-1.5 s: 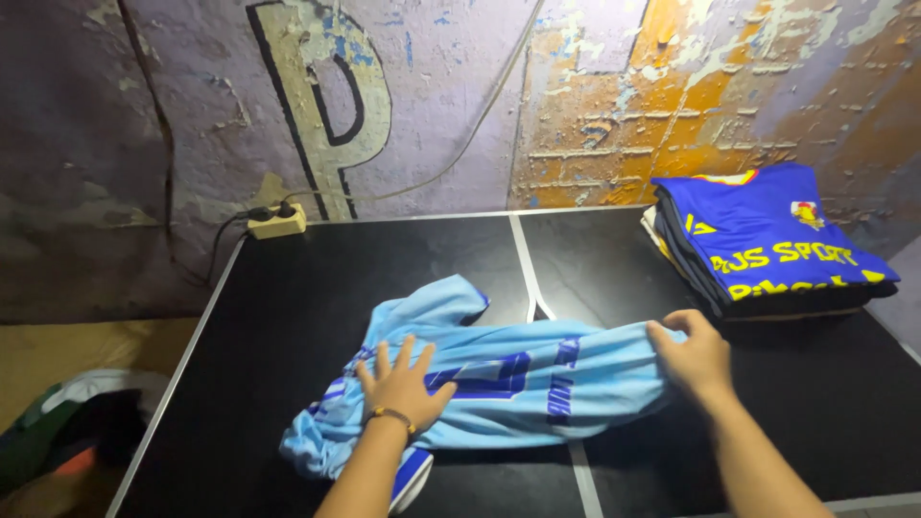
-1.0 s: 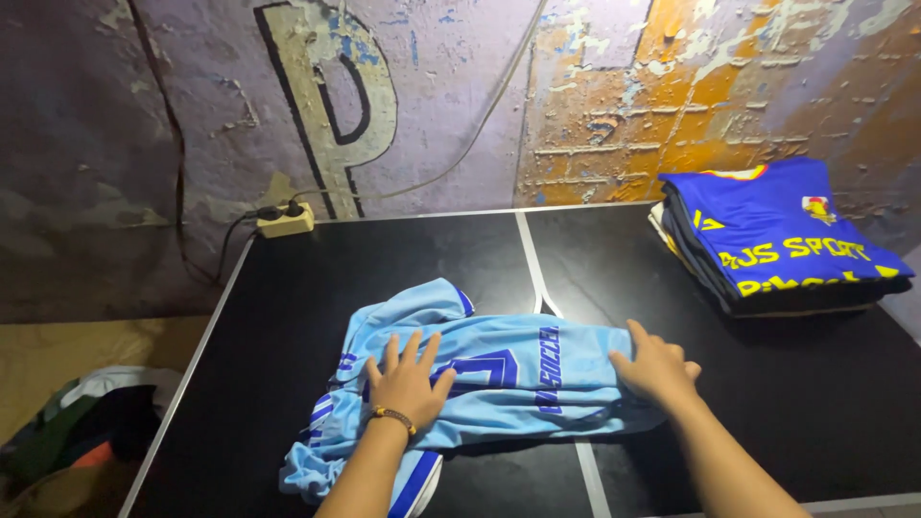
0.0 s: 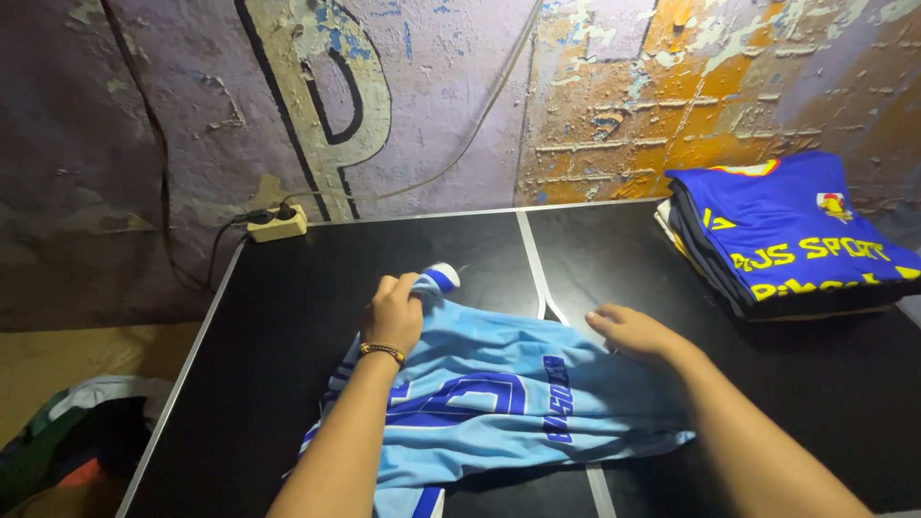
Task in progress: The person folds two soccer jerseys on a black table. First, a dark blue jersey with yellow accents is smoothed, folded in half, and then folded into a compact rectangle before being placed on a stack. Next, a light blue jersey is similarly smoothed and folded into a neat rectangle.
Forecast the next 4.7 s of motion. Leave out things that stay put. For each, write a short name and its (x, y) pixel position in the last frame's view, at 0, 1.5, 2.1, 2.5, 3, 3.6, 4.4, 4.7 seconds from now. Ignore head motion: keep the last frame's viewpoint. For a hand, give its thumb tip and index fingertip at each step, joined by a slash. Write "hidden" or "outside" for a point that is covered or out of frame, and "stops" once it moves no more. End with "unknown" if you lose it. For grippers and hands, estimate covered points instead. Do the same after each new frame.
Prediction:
light blue soccer jersey: (482, 397) (485, 345) (482, 339) (482, 352) (481, 361) (483, 368) stops
left hand: (409, 297)/(417, 282) (438, 285)/(413, 267) outside/(442, 452) (385, 475)/(404, 458) (408, 485)/(422, 436) (400, 456)/(413, 437) (407, 476)/(396, 474) (399, 472)/(384, 426)
right hand: (587, 317)/(591, 321) (555, 276)/(576, 260) (645, 362)/(682, 370) (666, 375)/(693, 368) (620, 476)/(634, 453) (640, 468)/(650, 444) (709, 495)/(721, 482) outside/(680, 489)

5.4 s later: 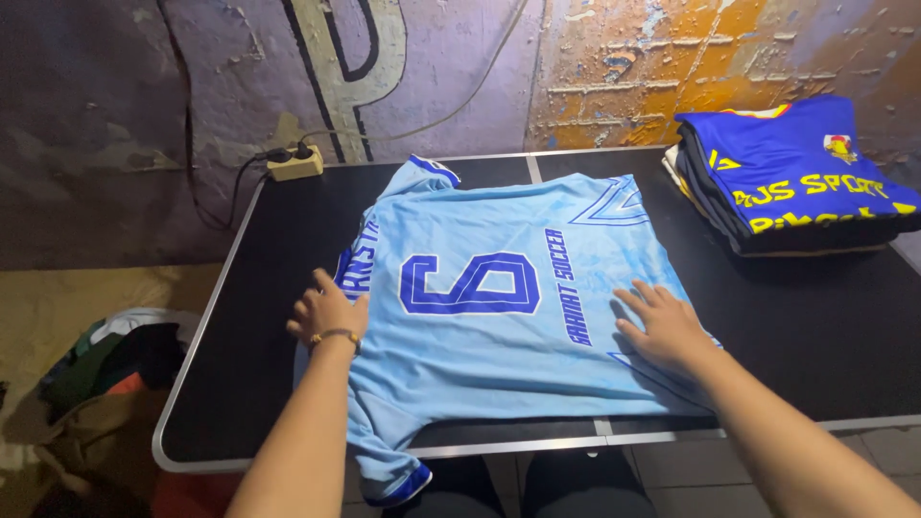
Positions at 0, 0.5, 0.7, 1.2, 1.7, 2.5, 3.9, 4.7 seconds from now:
light blue soccer jersey: (489, 288) (496, 290) (495, 288) (496, 281) (497, 265) (493, 277) stops
left hand: (367, 300)/(316, 273) (317, 267)/(305, 283) (325, 275)/(298, 252) (414, 292)/(401, 271) (432, 315)/(422, 296) (404, 425)/(403, 391) (447, 325)/(435, 297) (446, 305)/(437, 279)
right hand: (619, 322)/(615, 294) (631, 324)/(632, 296) (628, 321)/(629, 287) (589, 308)/(593, 277) (587, 291)/(590, 259) (672, 354)/(670, 355) (694, 335)/(706, 342) (694, 334)/(712, 309)

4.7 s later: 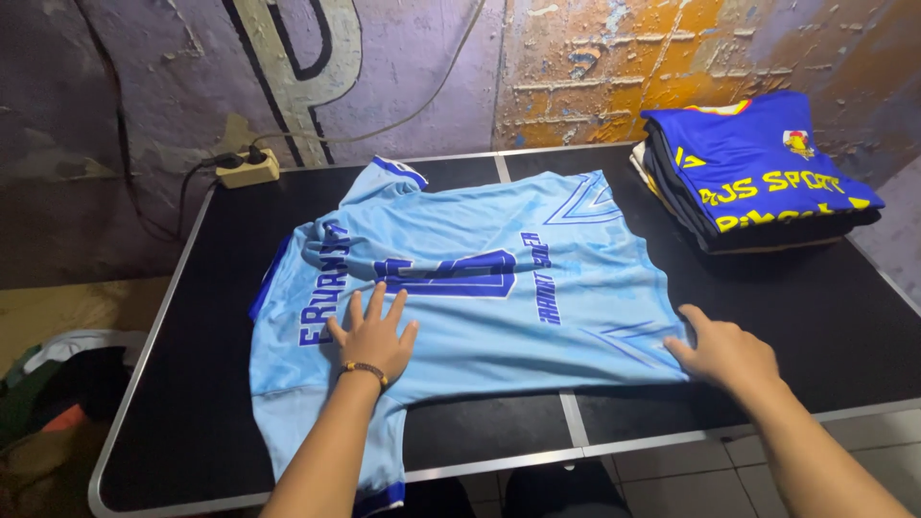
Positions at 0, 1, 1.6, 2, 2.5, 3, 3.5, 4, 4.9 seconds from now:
left hand: (414, 320)/(403, 292) (390, 334)/(372, 307) outside/(313, 448) (265, 503)/(302, 480) (259, 387)/(277, 372) (285, 271)/(277, 299) (286, 238)/(274, 269) (299, 312)/(272, 306) (343, 339)/(325, 308)
right hand: (668, 340)/(684, 312) (561, 339)/(562, 301) (686, 394)/(675, 382) (707, 377)/(690, 366) (703, 339)/(693, 337) (662, 283)/(660, 279) (643, 270)/(643, 264) (613, 298)/(615, 284) (334, 338)/(322, 326)

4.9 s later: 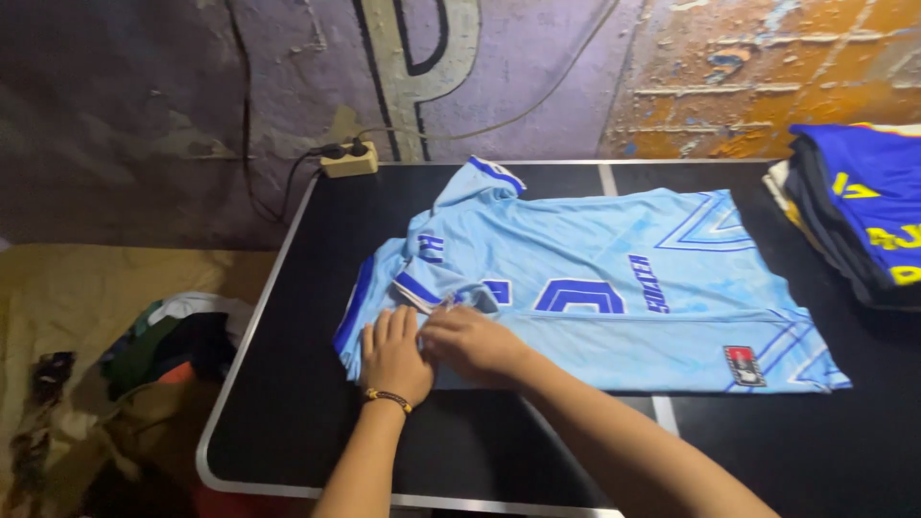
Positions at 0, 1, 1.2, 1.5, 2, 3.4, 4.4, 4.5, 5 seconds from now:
light blue soccer jersey: (567, 298) (561, 295) (561, 297) (562, 299) (566, 326) (579, 344) (585, 347) (585, 344) (578, 338)
left hand: (427, 346)/(413, 312) (428, 351)/(414, 313) (431, 348)/(415, 310) (440, 334)/(420, 298) (446, 367)/(424, 328) (479, 239)/(471, 213) (452, 168)/(449, 169) (452, 163)/(445, 158) (485, 193)/(486, 182)
right hand: (423, 348)/(412, 333) (433, 306)/(439, 293) (440, 304)/(439, 276) (586, 323)/(592, 284) (715, 382)/(746, 346) (536, 209)/(545, 202) (514, 179)/(518, 175) (513, 177)/(518, 171) (491, 196)/(494, 186)

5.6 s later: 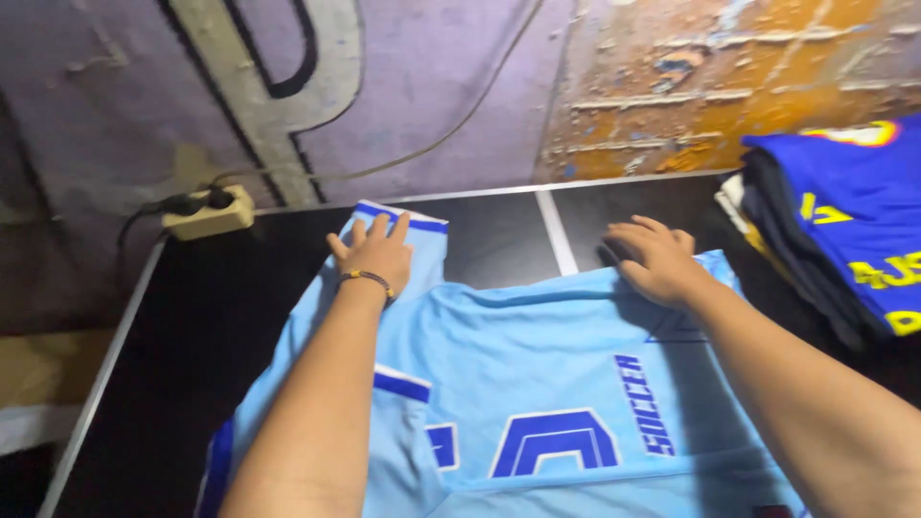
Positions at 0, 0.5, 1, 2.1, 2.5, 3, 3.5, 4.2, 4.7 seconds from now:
light blue soccer jersey: (535, 432) (532, 434) (538, 439) (544, 462) (551, 466) (545, 472) (547, 475) (543, 471) (533, 453)
left hand: (404, 245)/(405, 216) (381, 223)/(375, 211) (340, 348)/(341, 323) (349, 396)/(349, 354) (345, 405)/(327, 359) (397, 436)/(366, 373) (401, 467)/(363, 408) (379, 434)/(340, 383) (381, 405)/(361, 363)
right hand: (626, 264)/(607, 237) (697, 268)/(703, 260) (721, 313)/(725, 298) (701, 373)/(688, 330) (705, 386)/(705, 338) (665, 407)/(675, 339) (707, 406)/(716, 351) (711, 402)/(718, 345) (733, 330)/(724, 314)

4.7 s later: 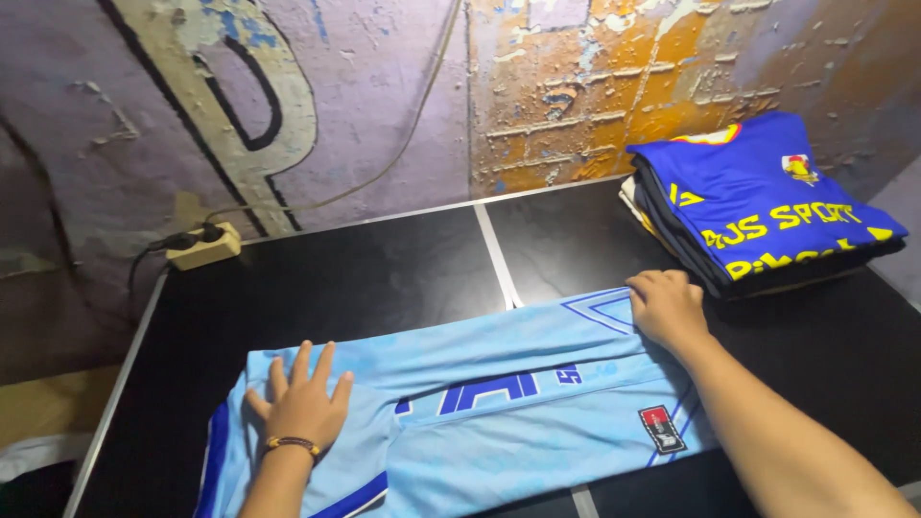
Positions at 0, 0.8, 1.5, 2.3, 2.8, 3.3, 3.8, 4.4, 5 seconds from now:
light blue soccer jersey: (475, 406) (479, 409) (471, 413) (470, 413) (471, 411) (467, 411) (464, 413) stops
left hand: (346, 374)/(331, 346) (329, 368)/(323, 339) (380, 380)/(364, 345) (387, 389)/(353, 349) (354, 372)/(328, 346) (334, 456)/(304, 419) (335, 460)/(302, 422) outside/(300, 473) outside/(300, 472)
right hand: (631, 294)/(626, 284) (651, 273)/(649, 258) (468, 364)/(464, 326) (572, 316)/(576, 286) (498, 347)/(502, 310) (407, 482)/(399, 428) (603, 423)/(597, 377) (723, 432)/(735, 433) (731, 424)/(730, 410)

